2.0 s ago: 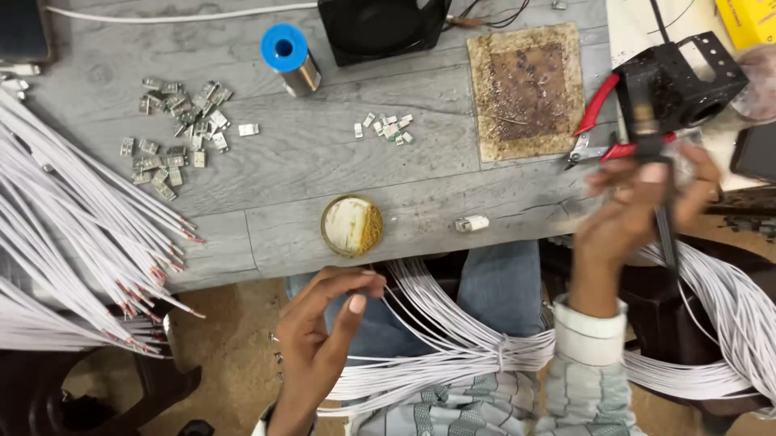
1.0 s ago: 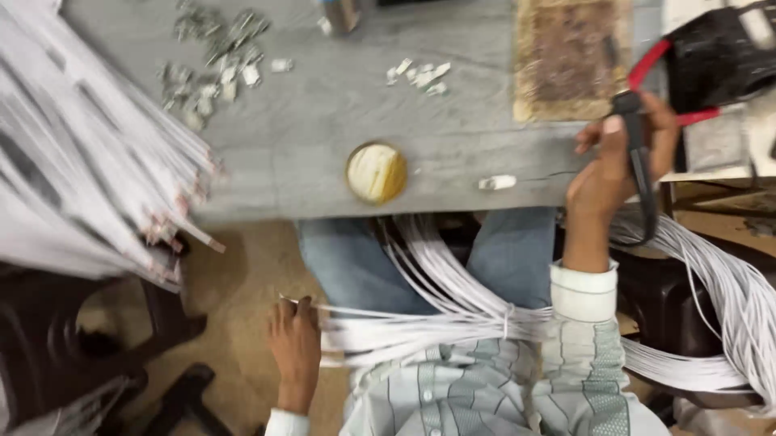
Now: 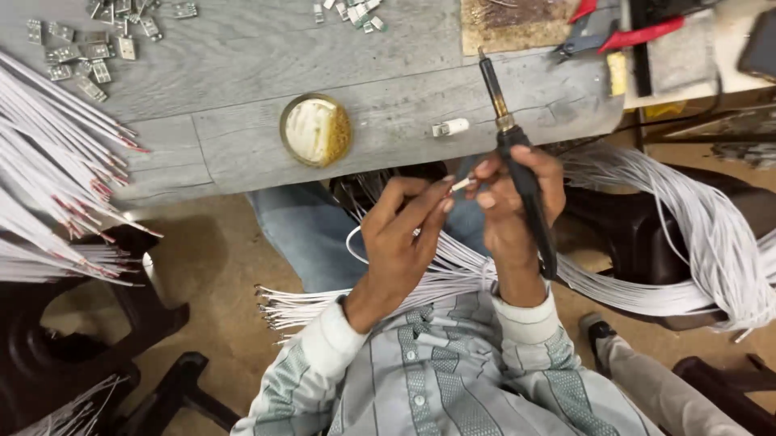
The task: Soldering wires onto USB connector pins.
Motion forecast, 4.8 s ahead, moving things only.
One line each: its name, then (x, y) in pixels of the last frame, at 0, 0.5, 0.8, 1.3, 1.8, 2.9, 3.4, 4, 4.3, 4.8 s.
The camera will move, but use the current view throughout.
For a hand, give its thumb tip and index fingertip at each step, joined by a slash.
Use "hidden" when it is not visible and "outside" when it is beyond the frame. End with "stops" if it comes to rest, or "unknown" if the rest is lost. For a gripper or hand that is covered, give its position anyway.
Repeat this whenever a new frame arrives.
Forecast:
black soldering iron: (513, 148) (502, 155) (498, 157) (492, 169) (501, 185) (531, 170) (531, 158) (539, 149) (499, 161) (503, 182)
white USB cable: (446, 190) (446, 194) (447, 196) (442, 204) (442, 222) hidden hidden hidden hidden hidden
few white USB cables: hidden hidden hidden hidden hidden (294, 293) (178, 344) (445, 200) (433, 225) (437, 236)
left hand: (450, 198)/(450, 178) (445, 200)/(442, 183) (439, 198)/(442, 183) (429, 209)/(431, 190) (443, 223)/(433, 210) (360, 286)/(363, 275) (240, 327)/(196, 325) (459, 209)/(451, 196) (449, 232)/(427, 224) (441, 250)/(431, 239)
right hand: (484, 194)/(518, 156) (470, 189)/(500, 160) (472, 193)/(502, 165) (466, 203)/(495, 178) (472, 211)/(503, 196) (521, 199)/(538, 175) (528, 190)/(537, 161) (498, 210)/(537, 170) (462, 207)/(496, 175) (469, 220)/(503, 191)

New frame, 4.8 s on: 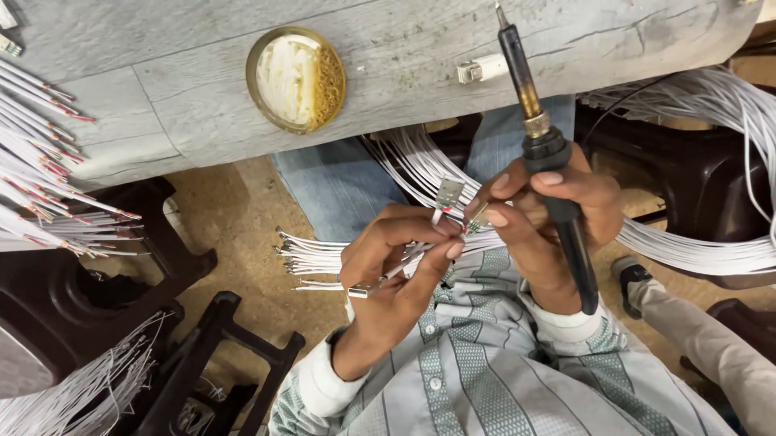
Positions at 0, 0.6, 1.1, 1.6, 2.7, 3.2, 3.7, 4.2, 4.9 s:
black soldering iron: (548, 157) (602, 139) (546, 136) (527, 156) (580, 132) (541, 116) (562, 96) (563, 78) (661, 30)
few white USB cables: (451, 228) (146, 276) (186, 308) (459, 224) (334, 54) (455, 180) (448, 130) (449, 115) (450, 111)
left hand: (456, 245)/(443, 232) (191, 274)/(162, 243) (317, 310)/(330, 297) unknown
right hand: (495, 205)/(546, 173) (539, 177)/(595, 160) (506, 182)/(544, 158) (495, 187)/(526, 165) (536, 175)/(575, 152) (500, 171)/(533, 137) (514, 133)/(550, 103) (515, 111)/(549, 76) (670, 27)/(683, 14)

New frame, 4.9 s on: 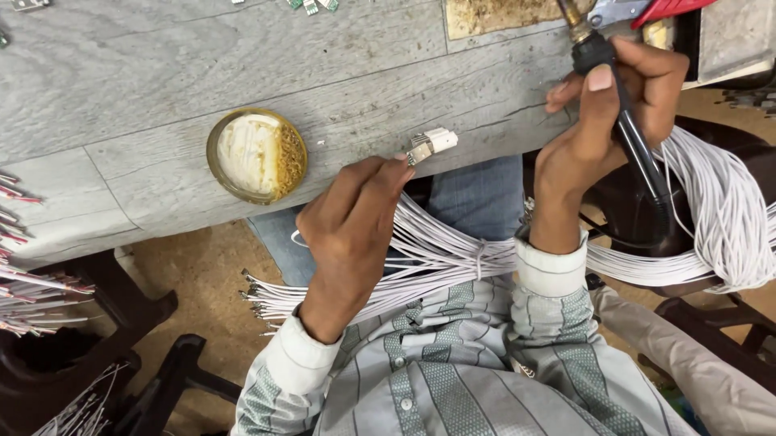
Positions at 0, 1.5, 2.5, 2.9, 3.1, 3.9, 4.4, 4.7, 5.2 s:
black soldering iron: (600, 70) (496, 235) (496, 242) (495, 242) (484, 241) (490, 243) (491, 244) (502, 241) (555, 247)
few white USB cables: (407, 159) (409, 161) (406, 160) (407, 160) (408, 161) (410, 162) (410, 162) (411, 159) (470, 263)
left hand: (407, 171)/(400, 158) (402, 184)/(399, 162) (399, 182)/(396, 160) (395, 187)/(396, 158) (388, 190)/(397, 158) (387, 192)/(399, 159) (390, 187)/(396, 160) (387, 185)/(399, 156) (445, 262)/(448, 242)
right hand: (607, 69)/(618, 54) (482, 240)/(507, 211) (481, 251)/(503, 226) (481, 248)/(503, 223) (472, 248)/(493, 223) (478, 255)/(499, 227) (481, 256)/(501, 233) (495, 257)/(522, 231) (549, 269)/(586, 246)

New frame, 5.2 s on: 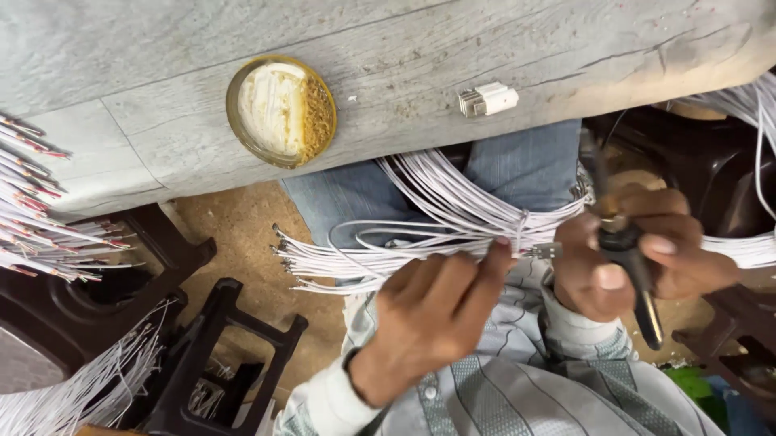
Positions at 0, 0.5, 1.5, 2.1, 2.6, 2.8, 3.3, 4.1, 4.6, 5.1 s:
black soldering iron: (620, 240) (677, 237) (631, 225) (644, 226) (598, 193) (601, 171) (666, 177) (611, 198) (605, 183) (715, 201)
few white USB cables: (515, 251) (300, 193) (307, 171) (301, 176) hidden hidden hidden hidden hidden hidden
white USB cable: hidden hidden hidden hidden (391, 199) (470, 211) (517, 238) (504, 242) (498, 240) hidden
left hand: (485, 248)/(491, 225) (399, 130)/(390, 108) (387, 108)/(385, 81) (372, 123)/(368, 97) (378, 170)/(379, 150) (432, 256)/(435, 200) (406, 295)/(441, 266) (491, 249)/(483, 241) (478, 242)/(473, 235) (389, 228)/(378, 217)
right hand: (610, 265)/(661, 242) (669, 262)/(720, 250) (632, 248)/(675, 220) (640, 245)/(679, 220) (567, 219)/(606, 196) (562, 200)/(596, 184) (594, 208)/(662, 194) (550, 232)/(604, 218) (537, 208)/(596, 203) (650, 160)/(708, 172)

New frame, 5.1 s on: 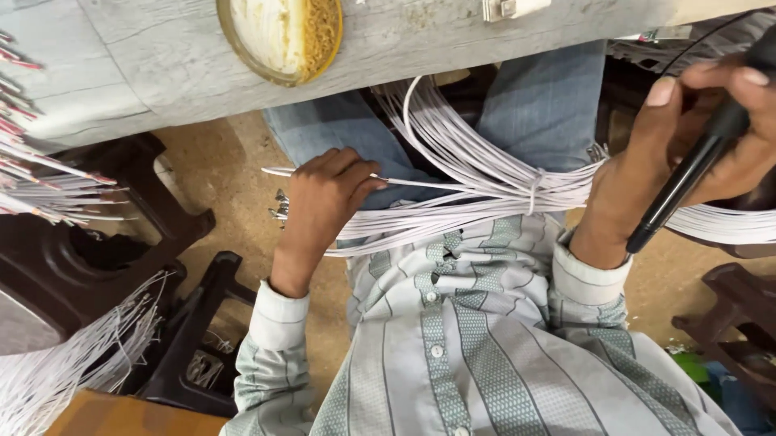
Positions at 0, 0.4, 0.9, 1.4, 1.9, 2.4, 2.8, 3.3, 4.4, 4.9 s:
black soldering iron: (727, 121) (686, 88) (695, 124) (605, 118) (603, 122) (591, 115) (626, 111) (624, 116) (575, 152) (533, 170)
white USB cable: (376, 178) (233, 203) (359, 97) (507, 182) (507, 181) (501, 191) (355, 115) (298, 146) (478, 194) (464, 192)
left hand: (383, 181)/(372, 169) (208, 206)/(212, 194) (438, 92)/(437, 85) (473, 188)/(489, 182) (493, 197)/(493, 187) (485, 199)/(492, 184) (421, 131)/(442, 72) (391, 119)/(370, 113) (473, 203)/(473, 185) (455, 192)/(448, 184)
right hand: (659, 84)/(723, 87) (600, 106)/(664, 106) (613, 144)/(672, 144) (537, 182)/(600, 150) (535, 171)/(598, 154) (527, 161)/(584, 147) (557, 150)/(621, 144) (562, 148)/(622, 138) (500, 174)/(564, 178) (467, 184)/(513, 199)

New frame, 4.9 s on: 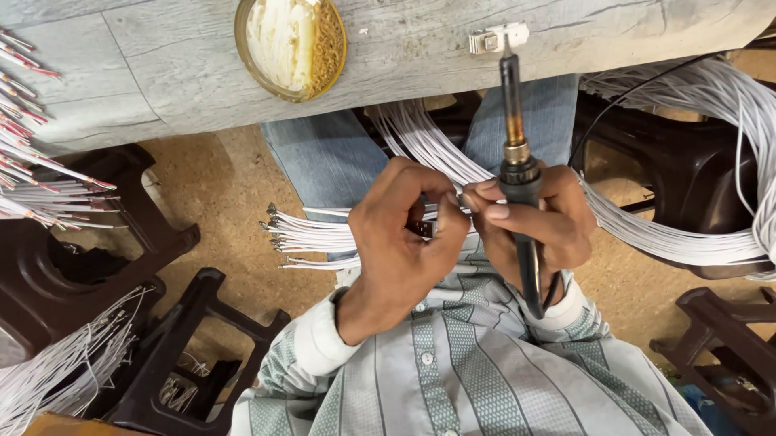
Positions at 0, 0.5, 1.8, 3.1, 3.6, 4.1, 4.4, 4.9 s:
black soldering iron: (520, 182) (579, 128) (570, 147) (621, 129) (582, 136) (588, 136) (593, 124) (575, 129)
white USB cable: (458, 200) (410, 119) (485, 203) hidden hidden hidden hidden hidden
few white USB cables: hidden hidden hidden hidden (226, 242) (178, 272) (337, 235) (493, 174)
left hand: (450, 200)/(444, 192) (444, 181)/(465, 160) (483, 224)/(479, 193) (341, 166)/(316, 136) (299, 238)/(295, 229) (284, 258)/(277, 249) (354, 227)/(317, 224) (466, 189)/(483, 160)
right hand: (461, 194)/(503, 206) (526, 137)/(554, 132) (510, 187)/(566, 174) (580, 165)/(620, 152) (546, 172)/(585, 155) (552, 171)/(589, 156) (560, 173)/(593, 148) (552, 172)/(585, 159)

